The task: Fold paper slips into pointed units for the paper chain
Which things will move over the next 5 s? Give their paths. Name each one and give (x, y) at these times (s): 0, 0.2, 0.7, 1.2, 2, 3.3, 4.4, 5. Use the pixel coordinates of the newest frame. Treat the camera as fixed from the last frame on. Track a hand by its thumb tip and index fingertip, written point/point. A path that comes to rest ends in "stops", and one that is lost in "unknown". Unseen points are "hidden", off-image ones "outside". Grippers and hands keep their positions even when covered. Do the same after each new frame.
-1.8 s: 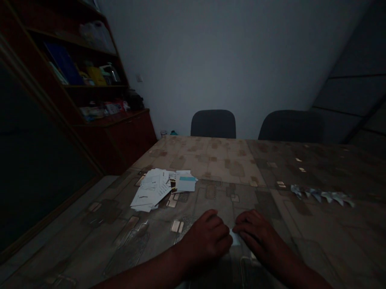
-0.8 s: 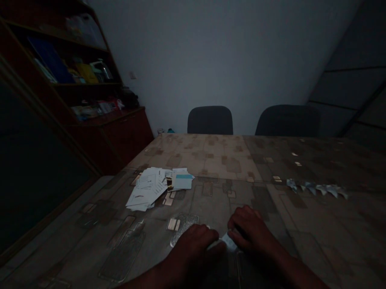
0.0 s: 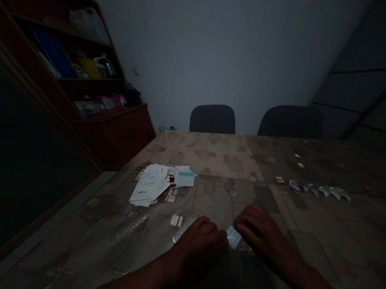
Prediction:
left hand: (219, 246)/(220, 253) (219, 244)/(223, 250) (223, 242)/(226, 244) (229, 238)/(227, 243) (223, 242)/(217, 250) (223, 243)/(215, 245) (222, 233)/(218, 236) (220, 235)/(217, 237)
right hand: (236, 225)/(237, 231) (238, 240)/(237, 249) (244, 239)/(240, 246) (245, 240)/(241, 238) (233, 246)/(232, 250) (235, 246)/(237, 252) (238, 249)/(239, 257) (243, 268)/(226, 250)

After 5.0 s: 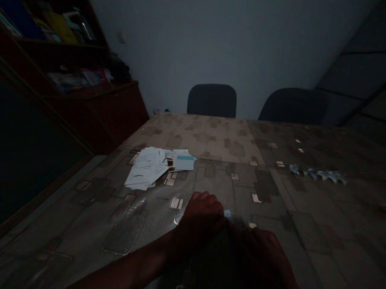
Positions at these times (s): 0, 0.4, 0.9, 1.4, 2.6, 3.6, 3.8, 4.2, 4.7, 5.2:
left hand: (220, 216)/(218, 218) (223, 219)/(216, 223) (225, 225)/(217, 227) (222, 219)/(219, 224) (223, 219)/(221, 223) (217, 224)/(219, 222) (222, 231)/(219, 230) (221, 227)/(220, 227) (215, 230)/(228, 223) (215, 233)/(226, 224)
right hand: (242, 244)/(226, 230) (237, 231)/(238, 231) (237, 223)/(240, 236) (236, 223)/(238, 232) (238, 232)/(238, 240) (244, 240)/(229, 230) (244, 238)/(229, 229) (245, 239)/(230, 229) (243, 232)/(230, 226) (240, 236)/(229, 226)

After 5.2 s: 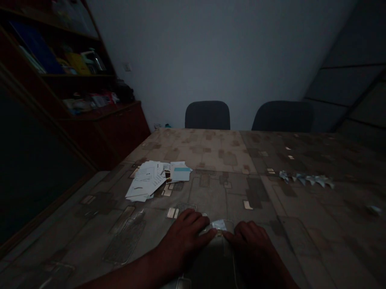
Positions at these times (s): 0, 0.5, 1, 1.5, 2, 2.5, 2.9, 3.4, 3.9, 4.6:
small folded paper slip: (218, 226) (219, 217) stops
left hand: (209, 241)/(219, 232) (210, 224)/(217, 217) (209, 222)/(217, 216) (212, 225)/(219, 219) (204, 220)/(219, 219) (207, 223)/(217, 218) (201, 221)/(217, 218) (209, 221)/(213, 219) stops
right hand: (235, 245)/(222, 233) (233, 236)/(220, 225) (232, 237)/(220, 226) (231, 233)/(222, 228) (228, 226)/(220, 222) (228, 228)/(221, 223) (227, 226)/(219, 220) (233, 231)/(219, 221) (236, 230)/(220, 222) (236, 219)/(224, 215)

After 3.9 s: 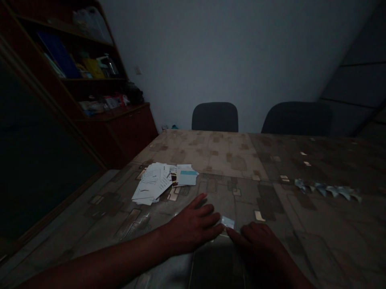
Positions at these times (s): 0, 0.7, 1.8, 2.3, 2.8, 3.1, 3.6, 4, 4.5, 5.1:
left hand: (217, 233)/(223, 228) (215, 231)/(221, 227) (215, 235)/(225, 232) (214, 236)/(225, 236) (215, 233)/(225, 231) (214, 236)/(223, 236) (218, 238)/(220, 239) (219, 269)/(223, 255) (227, 258)/(232, 238) (223, 254)/(229, 237)
right hand: (246, 243)/(228, 233) (246, 230)/(232, 224) (233, 229)/(234, 233) (231, 223)/(235, 230) (231, 222)/(234, 228) (231, 222)/(234, 228) (232, 223)/(233, 227) (233, 223)/(233, 227) (233, 224)/(233, 227) (236, 223)/(234, 219)

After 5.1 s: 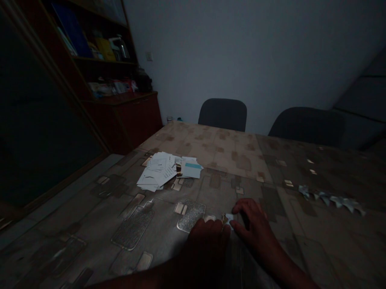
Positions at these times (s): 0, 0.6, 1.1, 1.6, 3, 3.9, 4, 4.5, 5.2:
left hand: (221, 247)/(228, 232) (217, 249)/(226, 234) (218, 250)/(223, 238) (216, 249)/(222, 236) (226, 225)/(217, 234) (222, 227)/(215, 234) (222, 227)/(214, 234) (221, 231)/(221, 224) (223, 230)/(221, 232)
right hand: (236, 220)/(235, 216) (234, 222)/(233, 214) (236, 219)/(234, 214) (234, 216)/(230, 215) (232, 217)/(234, 221) (232, 219)/(234, 230) (233, 219)/(231, 226) (236, 217)/(235, 222) (234, 222)/(233, 229)

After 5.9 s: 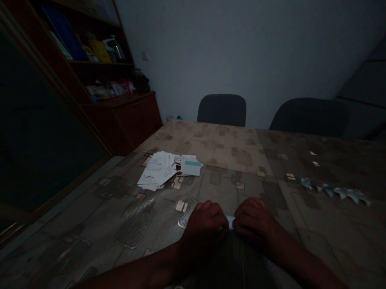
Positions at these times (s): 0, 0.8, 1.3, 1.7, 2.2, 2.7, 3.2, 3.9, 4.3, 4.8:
left hand: (225, 228)/(225, 231) (226, 225)/(224, 227) (225, 225)/(224, 225) (225, 225)/(224, 225) (227, 226)/(224, 225) (225, 231)/(223, 232) (221, 234)/(226, 230) (221, 235)/(226, 229) (223, 239)/(230, 231) (219, 224)/(226, 224)
right hand: (234, 228)/(236, 231) (234, 223)/(234, 225) (237, 223)/(234, 223) (237, 221)/(234, 223) (236, 221)/(234, 221) (236, 222)/(234, 218) (236, 220)/(235, 219) (235, 221)/(232, 217) (241, 214)/(239, 219) (240, 223)/(236, 225)

